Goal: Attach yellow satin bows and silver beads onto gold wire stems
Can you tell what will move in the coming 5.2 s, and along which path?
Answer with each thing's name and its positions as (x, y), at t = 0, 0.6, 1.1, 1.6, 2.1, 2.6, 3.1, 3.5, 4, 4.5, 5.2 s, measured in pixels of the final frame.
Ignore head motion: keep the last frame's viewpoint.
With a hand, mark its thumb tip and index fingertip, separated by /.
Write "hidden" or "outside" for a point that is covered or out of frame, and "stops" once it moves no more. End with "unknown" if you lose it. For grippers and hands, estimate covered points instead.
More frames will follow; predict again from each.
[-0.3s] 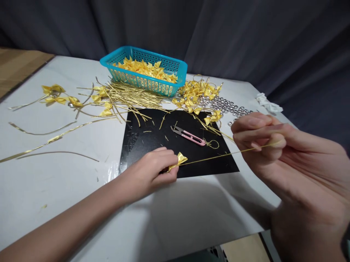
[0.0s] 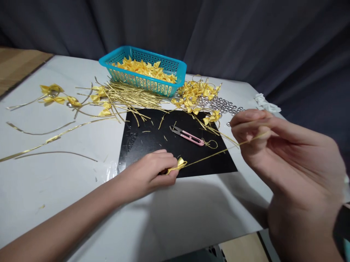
yellow satin bow with silver bead and gold wire: (179, 164) (176, 164) (179, 163) (178, 165) (177, 166) (177, 165) (179, 161) (179, 171) (181, 173) (181, 175) (176, 183)
left hand: (177, 170)/(164, 177) (171, 170)/(160, 174) (177, 165)/(163, 176) (175, 162)/(161, 175) (175, 163)/(160, 175) (175, 164)/(160, 174) (176, 161)/(164, 172) (177, 169)/(168, 162) (177, 174)/(180, 175) (175, 180)/(180, 177) (168, 185)/(176, 186)
right hand: (253, 125)/(267, 114) (261, 134)/(260, 114) (263, 119)/(268, 107) (266, 113)/(260, 105) (266, 117)/(269, 105) (268, 122)/(272, 110) (266, 119)/(270, 107) (243, 118)/(246, 111) (233, 117)/(239, 112) (233, 117)/(238, 113) (190, 108)/(195, 115)

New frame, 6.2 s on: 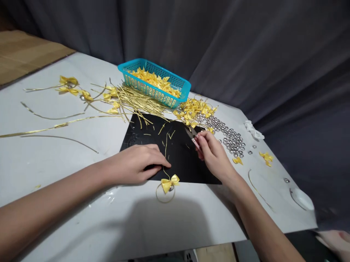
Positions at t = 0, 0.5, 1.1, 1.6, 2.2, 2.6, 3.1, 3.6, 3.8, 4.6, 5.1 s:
yellow satin bow with silver bead and gold wire: (170, 183) (169, 179) (168, 175) (166, 175) (165, 175) (165, 175) (164, 176) (162, 175) (162, 174) (163, 169) (163, 169)
pink thread snips: (194, 139) (186, 158) (183, 169) (178, 172) (177, 173) (176, 173) (176, 174) (179, 173) (178, 170) (180, 169) (176, 167)
left hand: (161, 167)/(172, 169) (167, 167)/(163, 172) (167, 163)/(162, 169) (165, 163)/(161, 168) (166, 162)/(161, 167) (165, 163)/(161, 168) (165, 163)/(161, 169) (165, 162)/(161, 168) (166, 160)/(162, 167) (166, 157)/(163, 162) (167, 156)/(162, 162)
right hand: (197, 136)/(196, 141) (187, 163)/(187, 167) (183, 171)/(188, 176) (179, 171)/(181, 179) (176, 171)/(180, 180) (175, 172)/(178, 181) (175, 172)/(178, 181) (177, 164)/(181, 179) (178, 166)/(180, 180) (175, 174)/(188, 178) (173, 167)/(190, 175)

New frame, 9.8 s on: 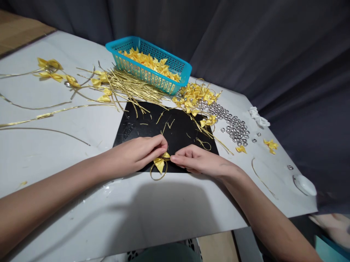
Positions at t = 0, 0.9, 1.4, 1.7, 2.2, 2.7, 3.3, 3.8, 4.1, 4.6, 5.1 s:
yellow satin bow with silver bead and gold wire: (161, 161) (161, 162) (161, 162) (163, 160) (173, 159) (171, 153) (168, 152) (172, 154) (170, 151) (172, 151) (172, 153)
pink thread snips: (171, 159) (170, 158) (180, 150) (183, 139) (186, 137) stops
left hand: (167, 149)/(162, 155) (167, 149)/(163, 156) (159, 136)/(156, 140) (167, 158)/(164, 155) (165, 157)/(164, 162) (168, 157)/(162, 162) (175, 156)/(167, 150) (173, 160)/(170, 146) (175, 162)/(167, 151) (173, 155)/(166, 155) (172, 152)/(164, 155)
right hand: (167, 160)/(188, 168) (166, 159)/(185, 169) (176, 151)/(190, 159) (180, 142)/(188, 143) (172, 148)/(172, 154) (169, 156)/(171, 153) (171, 154)/(171, 153) (176, 144)/(177, 155) (169, 160)/(171, 155) (172, 156)/(175, 160) (172, 159)/(172, 159)

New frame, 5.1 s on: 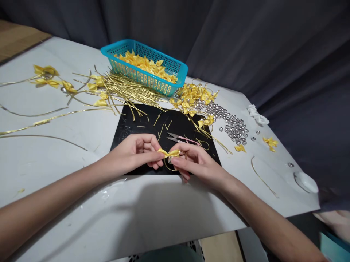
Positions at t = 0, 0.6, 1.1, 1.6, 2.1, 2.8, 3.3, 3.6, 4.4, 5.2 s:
yellow satin bow with silver bead and gold wire: (169, 155) (168, 158) (169, 166) (168, 164) (167, 163) (174, 166) (171, 166) (169, 167) (170, 162) (171, 163)
left hand: (168, 155)/(160, 158) (169, 154)/(160, 159) (173, 159)/(163, 160) (172, 163)/(168, 164) (172, 163)/(167, 162) (162, 170)/(170, 168) (157, 163)/(167, 165) (157, 165)/(164, 173) (171, 160)/(171, 163) (169, 158)/(168, 163)
right hand: (168, 161)/(169, 161) (172, 151)/(168, 155) (169, 160)/(171, 161) (168, 157)/(172, 161) (166, 160)/(172, 162) (177, 159)/(178, 164) (173, 160)/(174, 161) (174, 164)/(174, 167) (175, 159)/(173, 162) (173, 152)/(175, 156)

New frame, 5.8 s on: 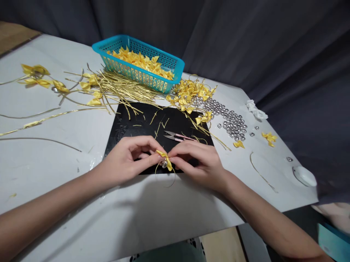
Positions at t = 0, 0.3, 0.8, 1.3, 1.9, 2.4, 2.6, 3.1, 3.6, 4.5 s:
yellow satin bow with silver bead and gold wire: (165, 160) (168, 162) (167, 162) (168, 161) (164, 147) (166, 145) (166, 147) (164, 151) (162, 160) (171, 150)
left hand: (165, 156)/(164, 159) (165, 158)/(167, 161) (164, 156)/(166, 161) (164, 156)/(166, 160) (165, 156)/(163, 148) (163, 149)/(161, 150) (163, 147)/(162, 152) (161, 146)/(161, 147) (157, 152)/(160, 151) (156, 156)/(162, 160)
right hand: (172, 159)/(169, 162) (174, 156)/(173, 164) (170, 159)/(170, 161) (172, 156)/(173, 160) (171, 146)/(171, 150) (172, 144)/(172, 153) (175, 144)/(175, 151) (171, 149)/(171, 156) (170, 148)/(171, 150) (174, 143)/(172, 142)

